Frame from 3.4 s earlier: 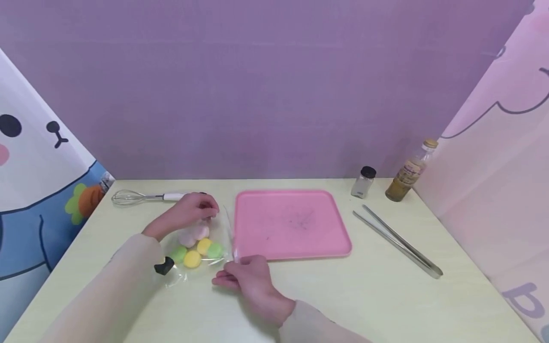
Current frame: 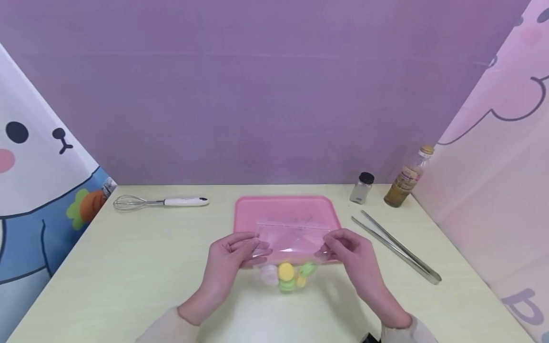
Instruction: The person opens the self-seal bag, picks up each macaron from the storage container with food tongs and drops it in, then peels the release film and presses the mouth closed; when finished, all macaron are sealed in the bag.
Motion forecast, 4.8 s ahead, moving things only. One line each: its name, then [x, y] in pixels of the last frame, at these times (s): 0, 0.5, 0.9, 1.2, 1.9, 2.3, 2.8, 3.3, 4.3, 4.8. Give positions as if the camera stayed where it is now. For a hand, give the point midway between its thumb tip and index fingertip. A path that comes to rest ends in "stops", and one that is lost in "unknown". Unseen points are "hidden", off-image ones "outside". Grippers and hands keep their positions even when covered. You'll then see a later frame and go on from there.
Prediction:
right hand: [324, 239] [326, 219] [285, 227] [268, 230] [267, 228] [263, 230] [262, 233] stops

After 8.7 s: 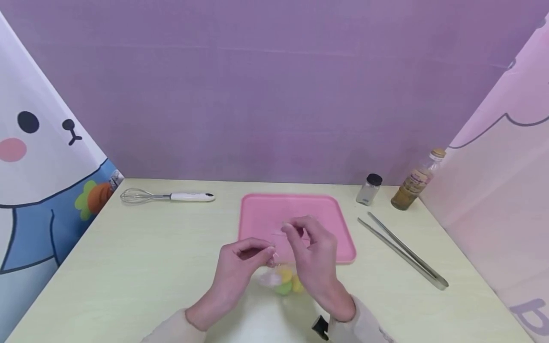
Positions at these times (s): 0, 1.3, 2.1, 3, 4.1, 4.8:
thin release film strip: hidden hidden hidden hidden [287, 238] [302, 221]
right hand: [281, 228] [275, 233] [272, 236] [277, 233] [289, 225] [307, 211]

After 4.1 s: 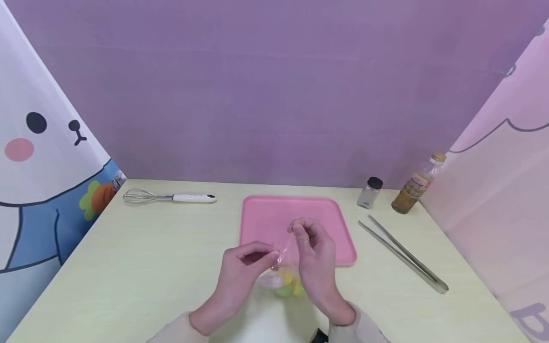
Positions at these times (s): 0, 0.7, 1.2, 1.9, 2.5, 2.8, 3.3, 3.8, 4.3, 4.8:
thin release film strip: [288, 239] [304, 223] [331, 219] [360, 216] [378, 222] [372, 215] [369, 250] [368, 252] [372, 250] [374, 252]
left hand: [277, 254] [271, 248] [269, 247] stops
right hand: [291, 227] [309, 213] [337, 199] [374, 193] [395, 189] [368, 198] [369, 239] [371, 242] [387, 231] [338, 251]

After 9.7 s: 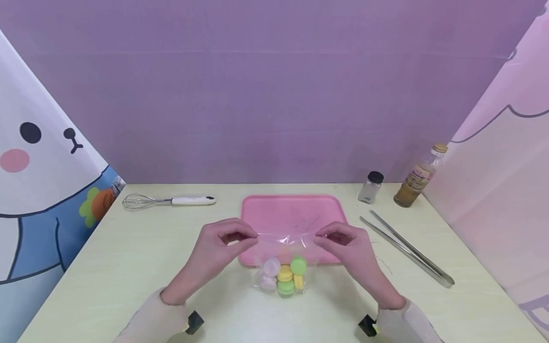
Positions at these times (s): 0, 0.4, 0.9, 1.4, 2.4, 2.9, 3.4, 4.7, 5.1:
clear self-seal bag of macarons: [286, 264] [286, 264] [285, 263] [285, 265] [286, 266] [286, 265] [286, 265] [288, 250] [267, 241]
left hand: [255, 240] [255, 241] [255, 237] [257, 240] [283, 248] [279, 248] [281, 249] [257, 231] [234, 217]
right hand: [315, 239] [315, 239] [315, 236] [312, 238] [290, 247] [304, 250] [316, 249] [318, 230] [293, 220]

